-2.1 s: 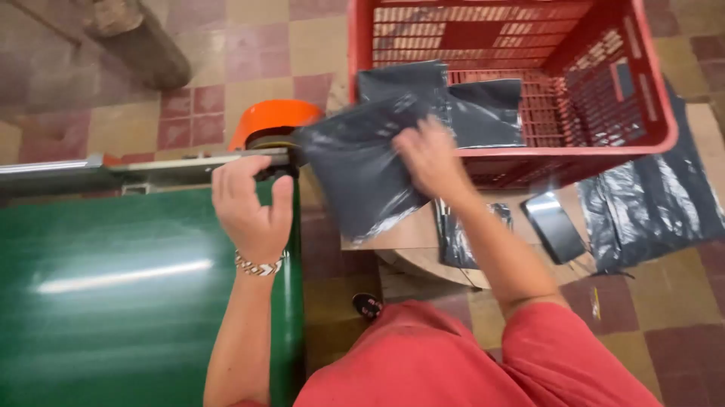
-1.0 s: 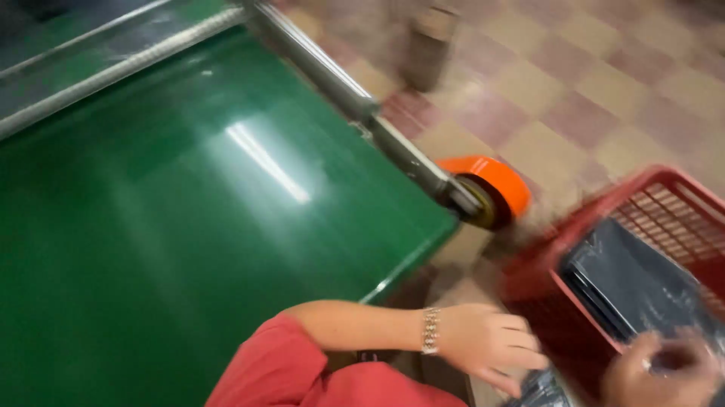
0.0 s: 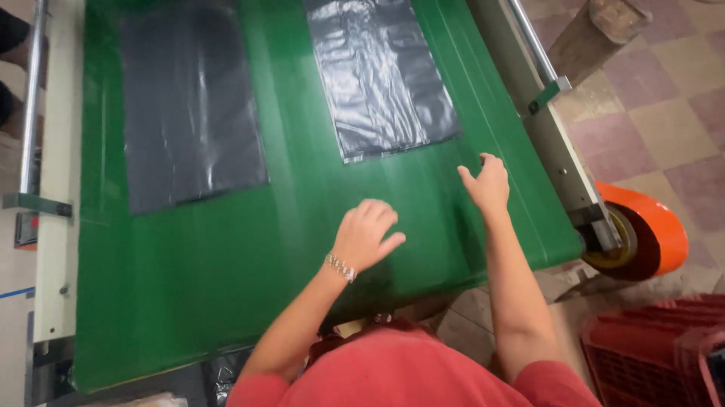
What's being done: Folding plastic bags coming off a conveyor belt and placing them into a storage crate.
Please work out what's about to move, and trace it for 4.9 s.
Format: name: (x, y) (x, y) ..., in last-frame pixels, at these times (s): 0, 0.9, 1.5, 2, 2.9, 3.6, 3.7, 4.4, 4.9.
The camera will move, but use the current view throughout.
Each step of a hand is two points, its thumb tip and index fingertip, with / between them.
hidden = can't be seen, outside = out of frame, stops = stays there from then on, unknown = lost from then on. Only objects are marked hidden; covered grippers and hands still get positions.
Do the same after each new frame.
black plastic bag: (379, 68) (403, 149) (401, 163) (394, 152) (388, 161) (395, 174) (388, 172) (402, 180) (399, 177)
left hand: (404, 236)/(394, 221) (411, 274)/(395, 245) (348, 209)/(343, 200) (336, 115)/(332, 116) (317, 151)/(330, 154) (393, 194)/(377, 161) (372, 210)/(350, 171) (375, 160)/(383, 190) (346, 195)/(321, 173)
right hand: (460, 169)/(483, 158) (480, 198)/(496, 185) (475, 203)/(463, 178) (420, 104)/(431, 76) (442, 173)/(440, 170) (382, 181)/(393, 145) (414, 170)/(432, 135) (403, 216)/(399, 217) (419, 197)/(426, 195)

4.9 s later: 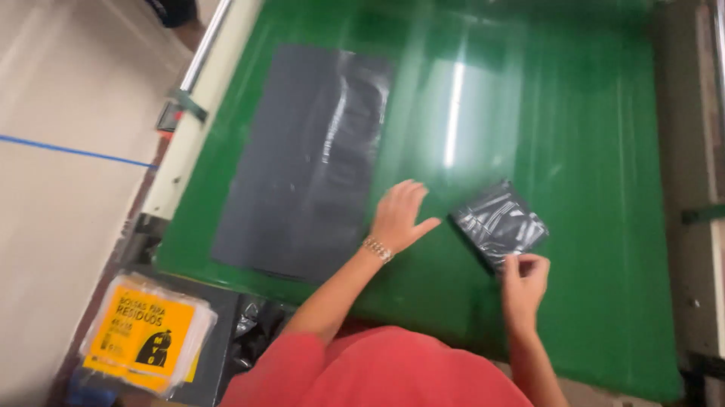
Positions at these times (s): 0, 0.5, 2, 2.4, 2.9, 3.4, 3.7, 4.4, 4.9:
black plastic bag: (308, 162) (301, 168) (327, 175) (330, 174) (304, 179) (312, 187) (320, 198) (348, 203) (482, 229)
left hand: (439, 221)/(425, 189) (330, 291)/(316, 249) (282, 118)/(275, 108) (297, 116)/(274, 97) (236, 128)/(277, 141) (265, 208)/(250, 181) (279, 235)/(272, 230) (331, 193)/(318, 180) (468, 204)/(452, 195)
right hand: (511, 258)/(520, 260) (341, 239)/(340, 232) (371, 140)/(378, 134) (373, 139)/(394, 118) (347, 168)/(341, 160) (358, 208)/(353, 206) (297, 238)/(289, 219) (356, 223)/(356, 219) (498, 236)/(541, 235)

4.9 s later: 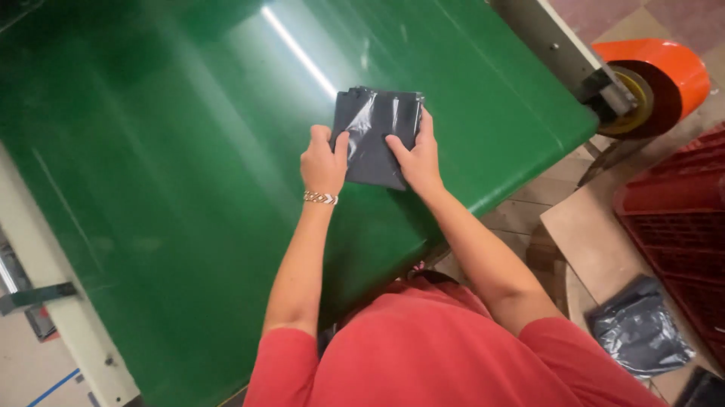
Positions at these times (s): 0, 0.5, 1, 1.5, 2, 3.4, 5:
black plastic bag: (377, 138) (418, 151) (382, 118) (442, 123) outside outside hidden
left hand: (345, 133)/(328, 137) (363, 114)/(354, 113) (357, 93)/(344, 113) (433, 117)/(421, 106) outside outside unknown
right hand: (390, 134)/(418, 101) (436, 146)/(444, 120) (400, 111)/(412, 95) (450, 122)/(487, 58) outside outside (350, 227)/(348, 201)

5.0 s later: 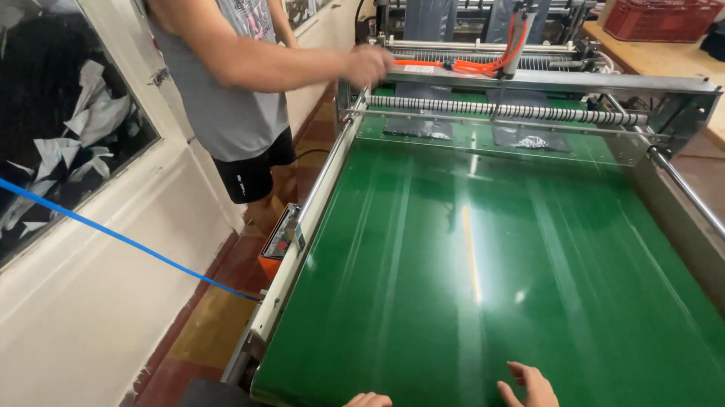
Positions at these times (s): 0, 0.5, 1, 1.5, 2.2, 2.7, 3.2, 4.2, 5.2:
black plastic bag: (528, 127) (528, 127) (528, 127) (528, 127) (528, 127) (528, 127) (605, 305) (573, 322) (571, 350)
right hand: (498, 384)/(510, 362) (489, 387)/(499, 364) (533, 373)/(524, 367) (616, 389)/(617, 383) (677, 386)/(695, 381) (679, 387)/outside outside (619, 299)/(629, 297) (659, 394)/(652, 381)

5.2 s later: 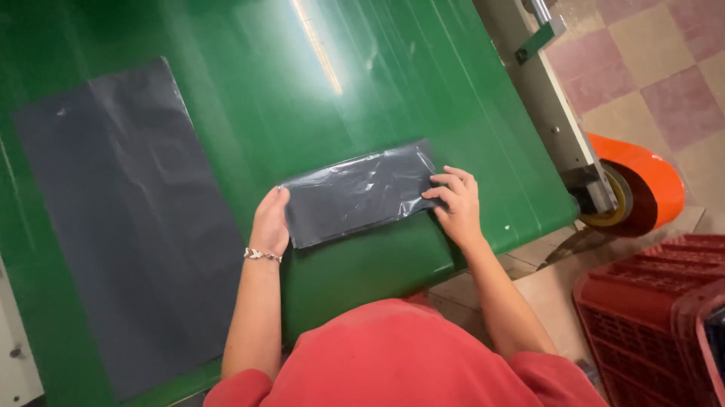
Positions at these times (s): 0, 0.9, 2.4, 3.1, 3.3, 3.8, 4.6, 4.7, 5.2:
black plastic bag: (360, 193) (367, 198) (391, 191) stops
black plastic bag: hidden hidden (26, 365) (15, 381) (1, 392) outside (100, 203) (88, 196) (89, 201)
left hand: (279, 190)/(286, 184) (333, 242)/(325, 230) (264, 333)/(238, 318) (234, 325)/(227, 316) (232, 351)/(197, 326) (132, 402)/(132, 387) (82, 169)/(45, 161) (103, 177)/(66, 167) (139, 187)/(143, 180)
right hand: (434, 198)/(425, 195) (373, 208)/(372, 173) (261, 304)/(246, 283) (249, 308)/(201, 288) (220, 312)/(208, 316) (257, 330)/(241, 323) (192, 125)/(193, 83) (179, 124)/(191, 87) (178, 117)/(177, 98)

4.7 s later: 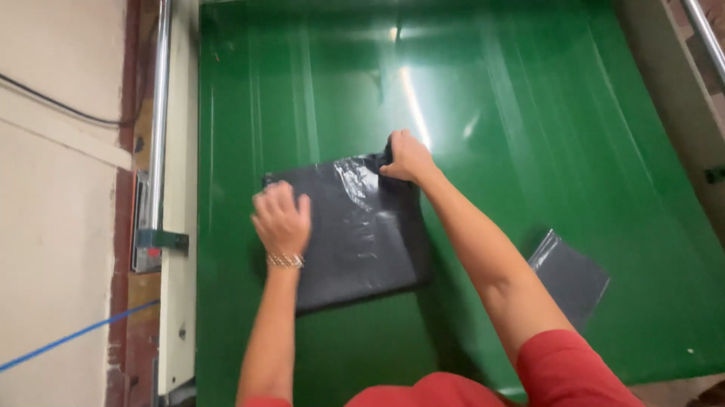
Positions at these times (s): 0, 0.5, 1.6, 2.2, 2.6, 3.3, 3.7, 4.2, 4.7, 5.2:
black plastic bag: (351, 232) (356, 229) (364, 289) (377, 276) (377, 274) (573, 289) (569, 295) outside outside outside
left hand: (309, 204)/(292, 191) (337, 221)/(339, 215) (341, 350)/(331, 347) (355, 266)/(338, 274) (363, 262)/(350, 254) (556, 261)/(538, 258) (552, 265)/(537, 248) outside outside outside
right hand: (378, 173)/(393, 144) (379, 167)/(383, 151) (354, 352)/(346, 342) (393, 279)/(392, 277) (393, 280)/(389, 275) (597, 304)/(632, 281) (596, 313)/(646, 290) outside outside outside

